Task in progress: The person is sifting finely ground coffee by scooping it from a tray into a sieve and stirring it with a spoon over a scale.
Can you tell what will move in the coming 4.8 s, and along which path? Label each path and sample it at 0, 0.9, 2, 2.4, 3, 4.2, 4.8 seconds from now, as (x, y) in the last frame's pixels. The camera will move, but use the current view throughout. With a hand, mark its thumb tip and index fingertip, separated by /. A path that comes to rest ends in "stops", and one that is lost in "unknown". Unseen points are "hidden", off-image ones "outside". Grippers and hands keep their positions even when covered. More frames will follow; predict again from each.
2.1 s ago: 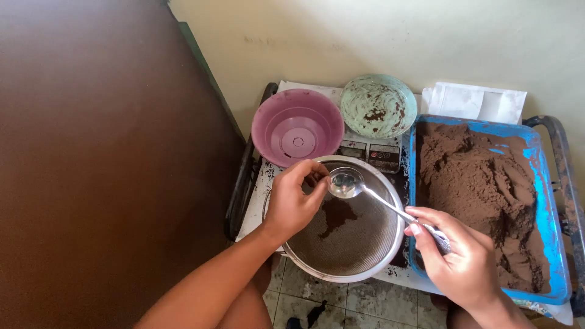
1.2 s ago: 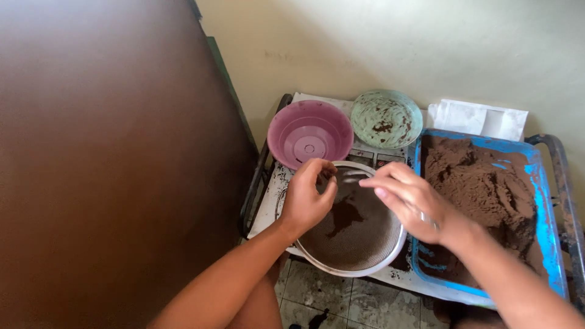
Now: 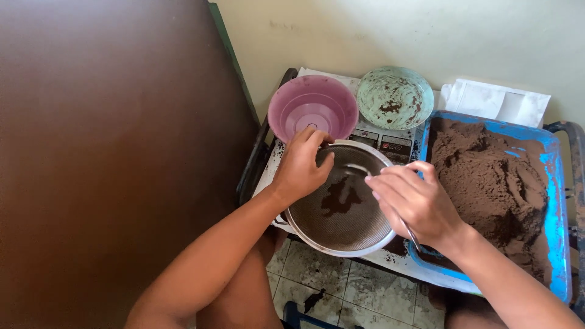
metal spoon: (366, 173) (365, 179) (359, 190) (342, 205) (353, 194) (358, 183) (350, 199)
right hand: (377, 193)/(369, 188) (379, 193)/(369, 189) (363, 197)/(358, 199) (356, 215)/(352, 218) (371, 210)/(363, 210) (370, 200)/(364, 197) (358, 217)/(355, 214)

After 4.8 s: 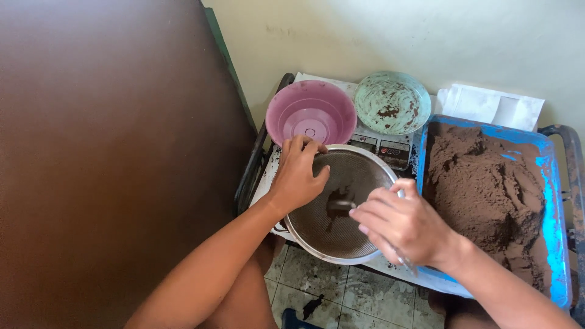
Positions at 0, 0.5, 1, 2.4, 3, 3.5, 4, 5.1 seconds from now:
metal spoon: (351, 206) (359, 180) (364, 178) (351, 199) (346, 211) (350, 201) (359, 188) (346, 200)
right hand: (361, 224)/(357, 221) (366, 205)/(360, 196) (367, 202)/(362, 195) (359, 222)/(355, 214) (355, 229)/(351, 223) (361, 216)/(356, 213) (364, 211)/(361, 212) (358, 222)/(355, 215)

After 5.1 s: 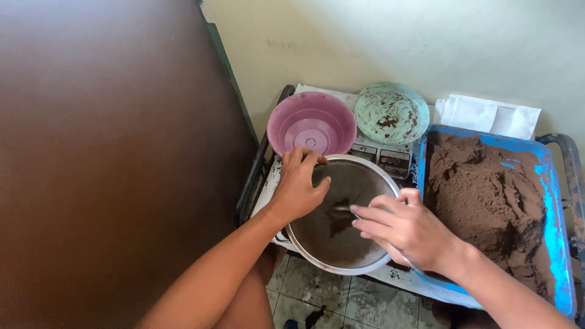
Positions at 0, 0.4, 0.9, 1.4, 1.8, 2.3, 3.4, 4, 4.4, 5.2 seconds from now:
metal spoon: (348, 209) (351, 214) (351, 215) (356, 211) (369, 187) (371, 183) (367, 184) (363, 206) (362, 205) (507, 162)
left hand: (327, 179)/(325, 166) (328, 178)/(326, 164) (328, 179)/(326, 165) (329, 179)/(327, 164) (328, 182)/(326, 168) (328, 180)/(327, 165) (329, 180)/(327, 167) (329, 180)/(327, 166) (328, 180)/(327, 165) (338, 185)/(337, 166)
right hand: (361, 232)/(357, 224) (368, 225)/(359, 222) (366, 223)/(357, 221) (372, 220)/(362, 219) (378, 209)/(374, 206) (377, 205)/(377, 206) (378, 207)/(370, 203) (378, 216)/(372, 215) (374, 217)/(369, 218) (525, 172)/(501, 168)

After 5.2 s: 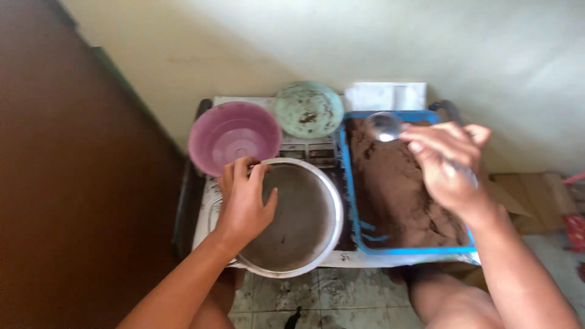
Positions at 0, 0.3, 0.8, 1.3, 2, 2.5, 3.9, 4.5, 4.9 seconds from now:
metal spoon: (402, 135) (451, 158) (433, 158) (366, 167) (409, 159) (411, 148) (414, 158) (368, 172) (420, 142)
left hand: (274, 189)/(268, 171) (289, 203)/(288, 185) (282, 209)/(283, 188) (271, 199)/(267, 181) (272, 198)/(269, 179) (273, 196)/(269, 177) (279, 198)/(278, 179) (279, 194)/(272, 174) (280, 195)/(275, 173)
right hand: (416, 140)/(400, 141) (461, 161)/(450, 161) (441, 151)/(430, 156) (385, 171)/(370, 173) (414, 162)/(407, 165) (425, 147)/(413, 148) (420, 157)/(416, 160) (383, 177)/(370, 175) (432, 145)/(419, 144)

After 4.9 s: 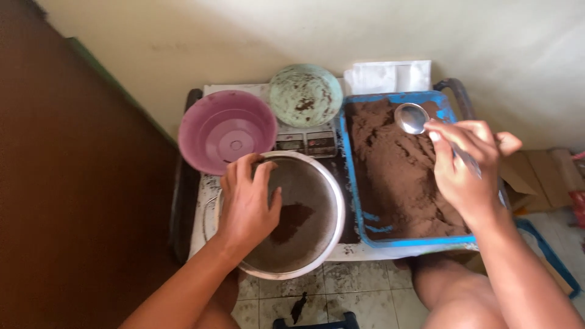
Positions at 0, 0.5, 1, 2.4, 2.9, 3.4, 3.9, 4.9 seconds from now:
metal spoon: (427, 127) (435, 142) (422, 141) (428, 139) (391, 140) (430, 142) (435, 140) (434, 134)
left hand: (278, 189)/(272, 166) (279, 191)/(276, 169) (277, 188)/(273, 166) (265, 185)/(266, 162) (258, 185)/(261, 159) (272, 185)/(267, 159) (272, 184)/(267, 161) (257, 191)/(262, 162)
right hand: (440, 129)/(426, 129) (447, 139)/(439, 142) (434, 141)/(422, 144) (442, 135)/(429, 141) (401, 146)/(390, 144) (435, 144)/(428, 143) (447, 136)/(436, 138) (443, 140)/(435, 135)

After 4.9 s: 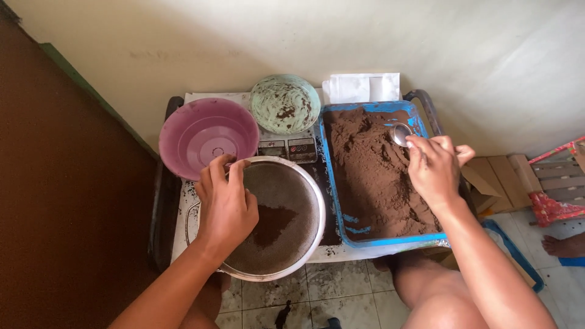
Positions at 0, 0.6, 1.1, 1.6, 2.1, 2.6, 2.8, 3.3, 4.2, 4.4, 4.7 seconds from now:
metal spoon: (407, 140) (399, 141) (387, 137) (406, 148) (394, 147) (386, 144) (415, 138) (415, 149) (411, 139) (418, 143) (409, 150)
left hand: (241, 196)/(246, 167) (233, 195)/(241, 165) (228, 192)/(237, 166) (232, 196)/(242, 168) (236, 198)/(242, 169) (234, 198)/(243, 170) (235, 195)/(245, 167) (241, 196)/(247, 170) (233, 194)/(238, 163) stops
right hand: (415, 145)/(408, 141) (408, 140)/(398, 143) (396, 139)/(386, 138) (412, 150)/(409, 149) (403, 145)/(395, 146) (394, 146)/(385, 144) (424, 140)/(414, 138) (421, 147)/(417, 150) (419, 142)/(410, 139) (423, 147)/(416, 143) (416, 151)/(410, 155)

